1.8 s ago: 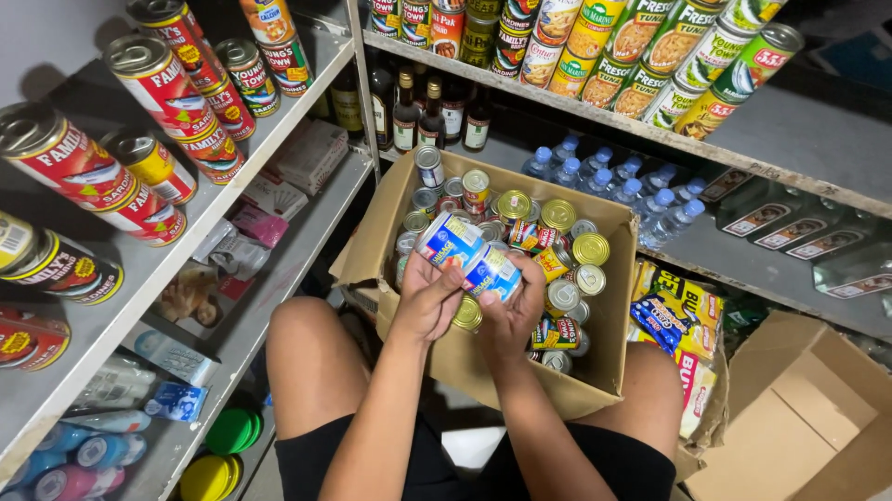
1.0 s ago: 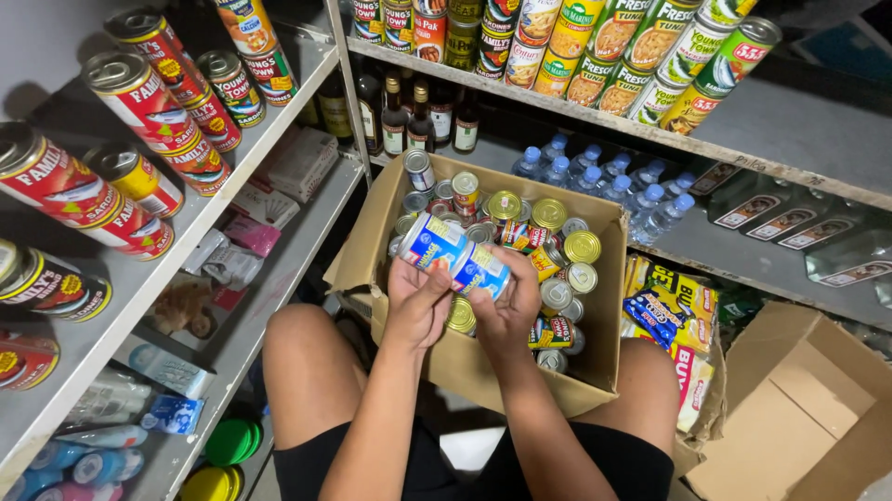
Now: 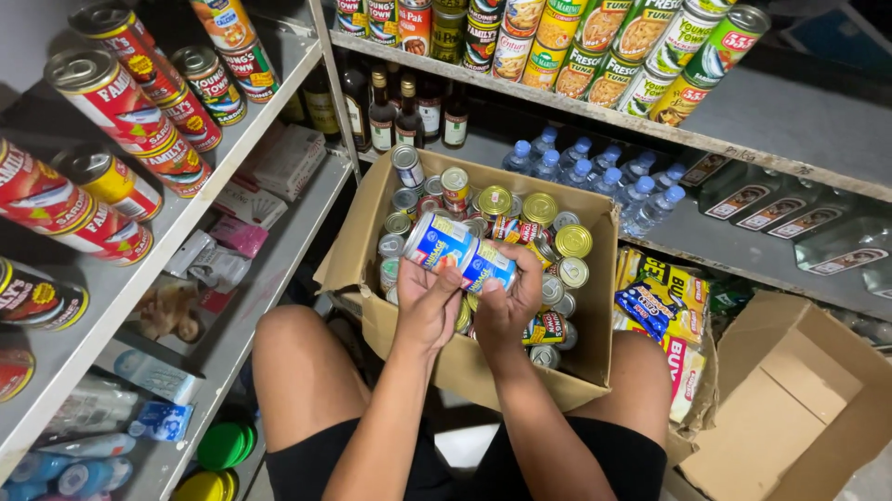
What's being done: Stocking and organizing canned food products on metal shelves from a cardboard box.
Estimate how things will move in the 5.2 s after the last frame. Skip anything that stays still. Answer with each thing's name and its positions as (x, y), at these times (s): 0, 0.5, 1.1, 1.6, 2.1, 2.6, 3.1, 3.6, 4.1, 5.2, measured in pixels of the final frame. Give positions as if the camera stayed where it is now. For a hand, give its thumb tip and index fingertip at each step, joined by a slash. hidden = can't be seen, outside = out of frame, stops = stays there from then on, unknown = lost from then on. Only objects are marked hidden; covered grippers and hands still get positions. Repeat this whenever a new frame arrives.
blue Vienna sausage can: (440, 244) (442, 254) (451, 258) (450, 253) (449, 246) (447, 237) (447, 237) (447, 237) (447, 237) (404, 239)
blue Vienna sausage can: (491, 269) (504, 253) (497, 249) (475, 265) (468, 288) (459, 288) (465, 296) (459, 288) (464, 254) (488, 247)
left hand: (454, 273)/(440, 230) (470, 278)/(429, 232) (461, 287)/(442, 222) (482, 293)/(467, 242) (446, 267)/(463, 234) (438, 273)/(453, 263) (447, 281)/(455, 270) (460, 284)/(459, 258) (464, 281)/(445, 238) (400, 246)/(393, 218)
right hand: (493, 280)/(505, 252) (543, 251)/(526, 230) (517, 249)/(518, 231) (506, 280)/(495, 224) (503, 275)/(478, 249) (489, 278)/(472, 252) (487, 287)/(485, 266) (476, 269)/(465, 248) (509, 250)/(481, 223) (524, 245)/(496, 237)

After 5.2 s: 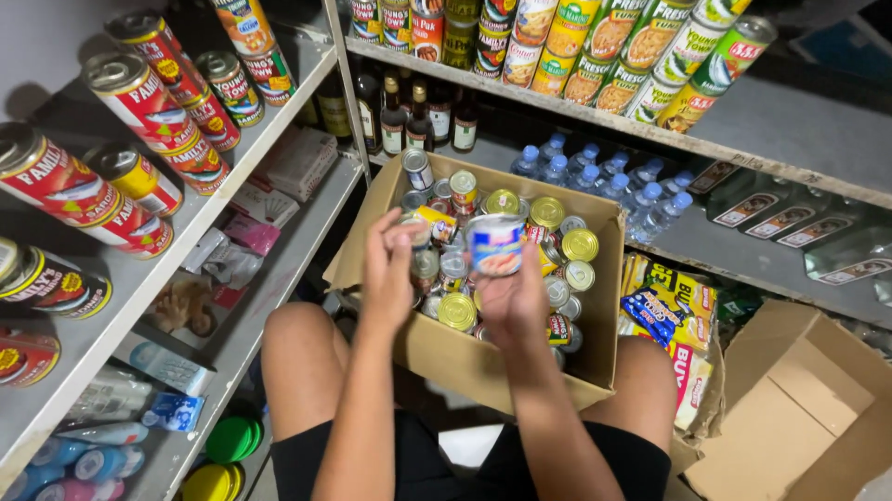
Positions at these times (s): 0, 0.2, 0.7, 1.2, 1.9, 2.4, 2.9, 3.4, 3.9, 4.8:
blue Vienna sausage can: (413, 234) (411, 235) (420, 227) (410, 212) (458, 236) (464, 247) (469, 259) (456, 257) (493, 205) outside
blue Vienna sausage can: (495, 245) (532, 238) (525, 234) (482, 234) (506, 265) (527, 246) (474, 211) (461, 209) (508, 153) outside
left hand: (408, 242)/(402, 214) (414, 258)/(404, 221) (397, 234)/(423, 209) (415, 234)/(405, 198) (440, 247)/(442, 218) (457, 248)/(467, 230) (460, 247)/(464, 223) (453, 250)/(449, 218) (493, 206)/(484, 162) outside
right hand: (531, 244)/(504, 235) (558, 239)/(539, 221) (548, 241)/(539, 220) (510, 240)/(491, 226) (533, 251)/(497, 228) (558, 236)/(521, 227) (489, 206)/(486, 187) (475, 213)/(471, 185) (513, 195)/(524, 151) outside

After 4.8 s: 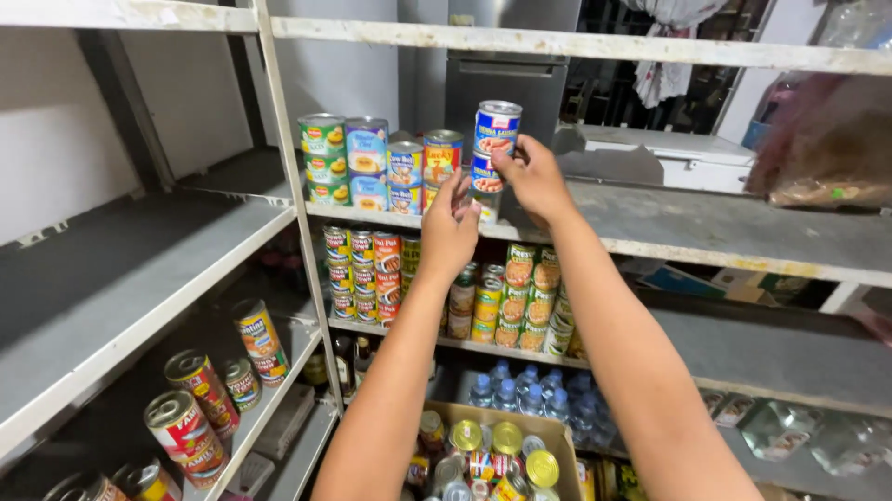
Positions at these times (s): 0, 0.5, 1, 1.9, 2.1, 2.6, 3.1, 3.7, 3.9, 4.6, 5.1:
left hand: (476, 205)/(458, 167) (481, 211)/(470, 179) (487, 223)/(466, 183) (491, 227)/(466, 185) (492, 228)/(457, 189) (189, 414)/(132, 330) unknown
right hand: (495, 153)/(493, 145) (486, 160)/(487, 152) (476, 176)/(500, 155) (474, 179)/(486, 162) (488, 182)/(524, 153) (240, 472)/(185, 386) unknown

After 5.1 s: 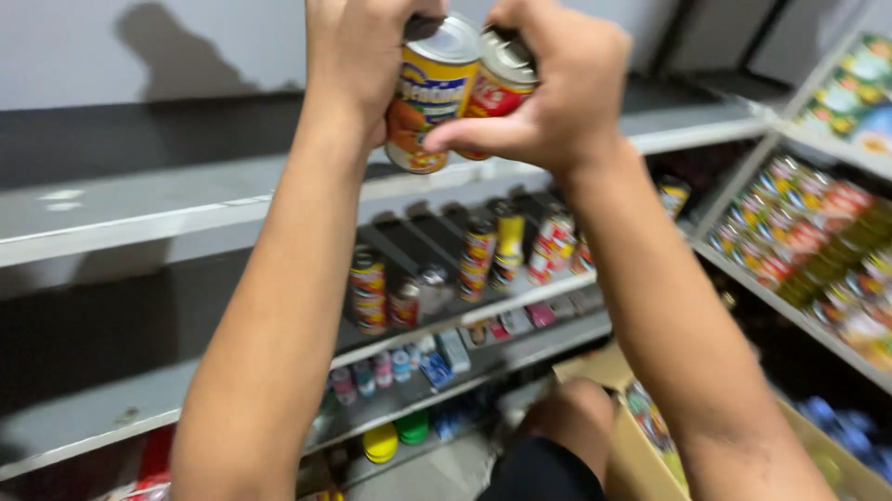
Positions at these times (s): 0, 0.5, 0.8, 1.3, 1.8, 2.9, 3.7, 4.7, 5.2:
black Family's sardine can: (542, 146) (764, 245) (823, 394) (759, 497) (756, 486) (713, 471) (739, 476) outside outside
yellow Argentina can: (429, 95) (756, 340) (808, 483) outside outside outside stops
red Family's sardine can: (499, 86) (814, 361) outside outside outside outside outside hidden hidden
left hand: (428, 1)/(419, 19) (783, 282)/(778, 275) (832, 437)/(830, 429) outside outside/(774, 493) outside/(743, 495) outside/(754, 492) outside/(758, 487) outside/(745, 481)
right hand: (440, 145)/(506, 40) (738, 371)/(836, 331) outside outside outside outside (819, 479)/(852, 479) outside/(798, 491) outside/(781, 467)

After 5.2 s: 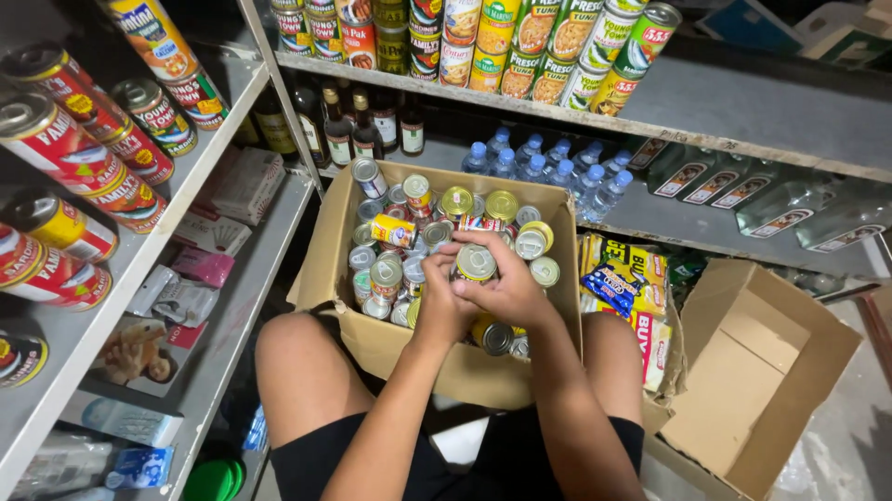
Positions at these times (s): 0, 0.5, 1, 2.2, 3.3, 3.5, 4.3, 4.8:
black Family's sardine can: (475, 266) (503, 246) (506, 242) (471, 278) (466, 293) stops
green Young's Town sardine can: hidden (460, 277) (461, 278) (360, 266) (392, 290) (415, 282) (424, 289) (408, 300)
green Young's Town sardine can: hidden hidden hidden hidden (433, 232) (430, 234) (425, 243) (401, 236)
left hand: (496, 288)/(453, 257) (486, 283)/(438, 254) (463, 268)/(432, 253) (317, 242)/(326, 244) (372, 268)/(364, 245) (432, 293)/(395, 250) (446, 278)/(417, 237) (424, 259)/(412, 231)
right hand: (459, 288)/(459, 236) (531, 230)/(518, 210) (524, 231)/(514, 208) (463, 299)/(463, 257) (452, 218)/(441, 191) (450, 219)/(438, 186) (432, 230)/(424, 205) (444, 279)/(450, 240)

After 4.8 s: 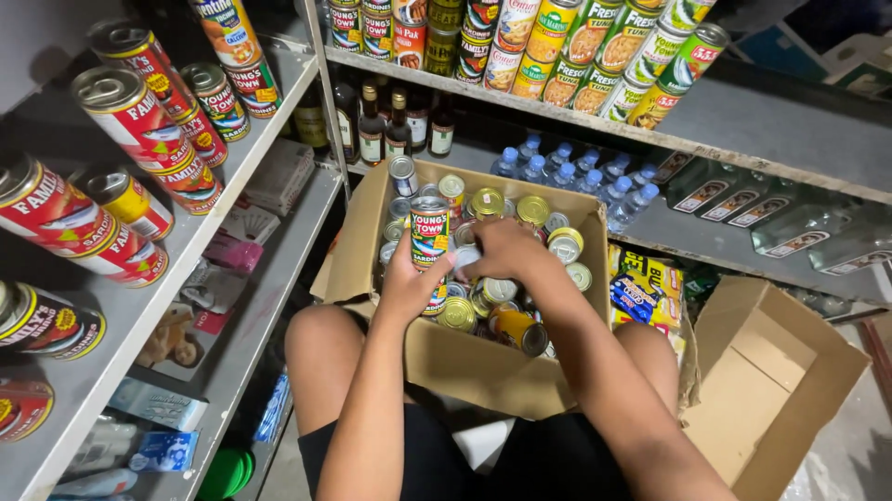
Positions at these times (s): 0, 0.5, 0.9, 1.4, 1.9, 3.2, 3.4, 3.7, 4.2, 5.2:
green Young's Town sardine can: (433, 296) (435, 295) (433, 297) (445, 303) hidden hidden hidden hidden (449, 302) (454, 312)
green Young's Town sardine can: (429, 232) (426, 234) (424, 232) (446, 242) (454, 246) (447, 253) stops
green Young's Town sardine can: hidden hidden (470, 247) (469, 183) (463, 188) (458, 193) stops
left hand: (452, 257)/(440, 229) (449, 253)/(435, 235) (447, 253)/(435, 232) (468, 266)/(454, 242) (474, 268)/(452, 246) (461, 279)/(430, 246) (458, 284)/(427, 252) (457, 287)/(426, 259) (449, 285)/(426, 262) (445, 284)/(429, 256)
right hand: (466, 278)/(473, 240) (458, 281)/(456, 244) (469, 262)/(461, 227) (483, 179)/(477, 143) (462, 188)/(459, 162) (452, 227)/(441, 206) (459, 230)/(447, 207) (462, 237)/(449, 209) (464, 233)/(449, 212) (454, 229)/(453, 209)

